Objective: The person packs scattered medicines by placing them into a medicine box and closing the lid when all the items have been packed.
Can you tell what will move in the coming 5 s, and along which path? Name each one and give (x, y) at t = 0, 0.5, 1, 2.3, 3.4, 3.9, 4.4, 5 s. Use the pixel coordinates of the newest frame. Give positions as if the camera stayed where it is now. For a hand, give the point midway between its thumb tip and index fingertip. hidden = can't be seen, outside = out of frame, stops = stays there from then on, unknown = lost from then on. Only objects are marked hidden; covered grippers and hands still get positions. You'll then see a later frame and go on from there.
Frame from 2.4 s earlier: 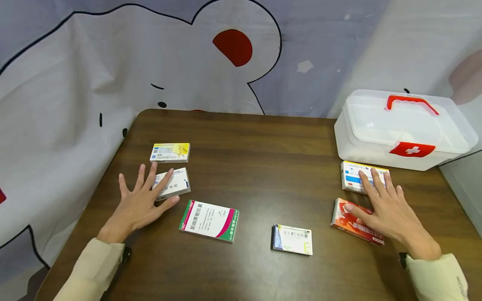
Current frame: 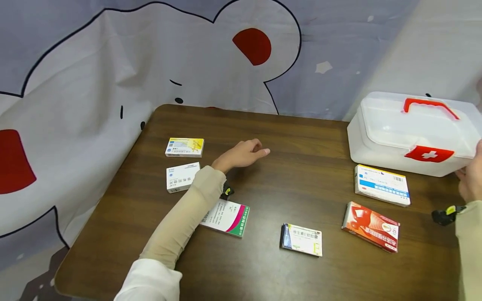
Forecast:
white first-aid box with clear lid and red handle: hidden hidden (355, 128) (293, 136) (288, 149) stops
left hand: (265, 150) (284, 140) (290, 130) (249, 136) (241, 153) (240, 148) (240, 146) (235, 123)

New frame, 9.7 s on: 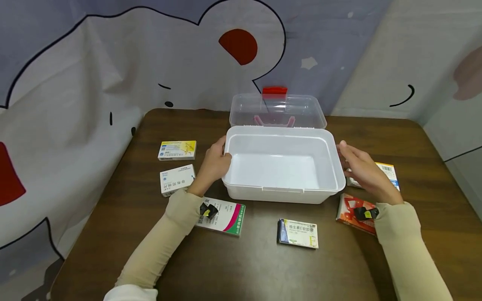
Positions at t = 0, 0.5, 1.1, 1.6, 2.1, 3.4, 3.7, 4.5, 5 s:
white medicine carton with blue and yellow stripes: (378, 176) (378, 176) (368, 173) (371, 180) (371, 182) (381, 171) (381, 162) (368, 150) (340, 151)
right hand: (334, 147) (355, 166) (357, 173) (360, 177) (362, 179) (369, 167) (372, 158) (361, 148) (335, 150)

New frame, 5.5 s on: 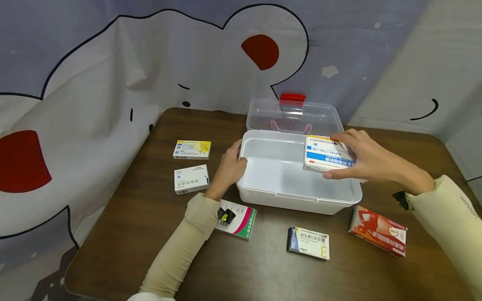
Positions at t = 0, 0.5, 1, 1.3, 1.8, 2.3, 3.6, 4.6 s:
white medicine carton with blue and yellow stripes: (334, 157) (300, 156) (287, 155) (277, 156) (270, 161) (267, 166) (267, 169) (268, 170)
right hand: (327, 156) (292, 154) (279, 153) (270, 155) (265, 162) (262, 167) (266, 166) (360, 169)

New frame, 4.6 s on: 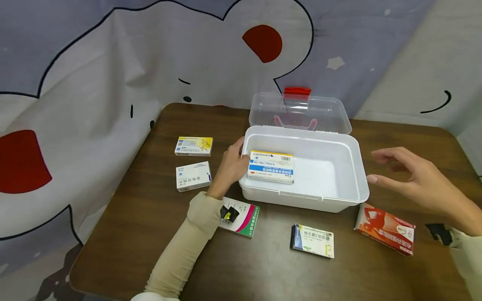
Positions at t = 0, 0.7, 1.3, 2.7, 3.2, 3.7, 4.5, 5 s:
red-orange medicine carton: (385, 228) (385, 228) (384, 228) (387, 225) (396, 218) (409, 209) (380, 176) (342, 161)
right hand: (368, 168) (381, 205) (378, 223) (380, 220) (389, 215) (401, 207) (370, 177) (335, 161)

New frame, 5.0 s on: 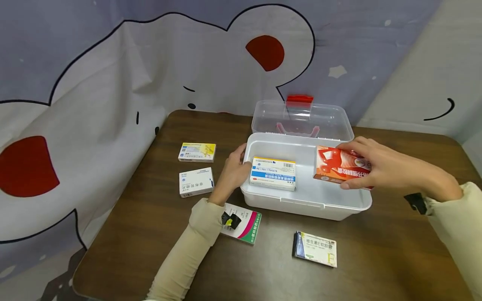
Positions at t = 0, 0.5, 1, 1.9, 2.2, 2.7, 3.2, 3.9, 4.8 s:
red-orange medicine carton: (343, 167) (331, 170) (328, 176) (322, 184) stops
right hand: (337, 168) (323, 170) (322, 177) (316, 183) (315, 182) (315, 181) (314, 181) (349, 164) (352, 164)

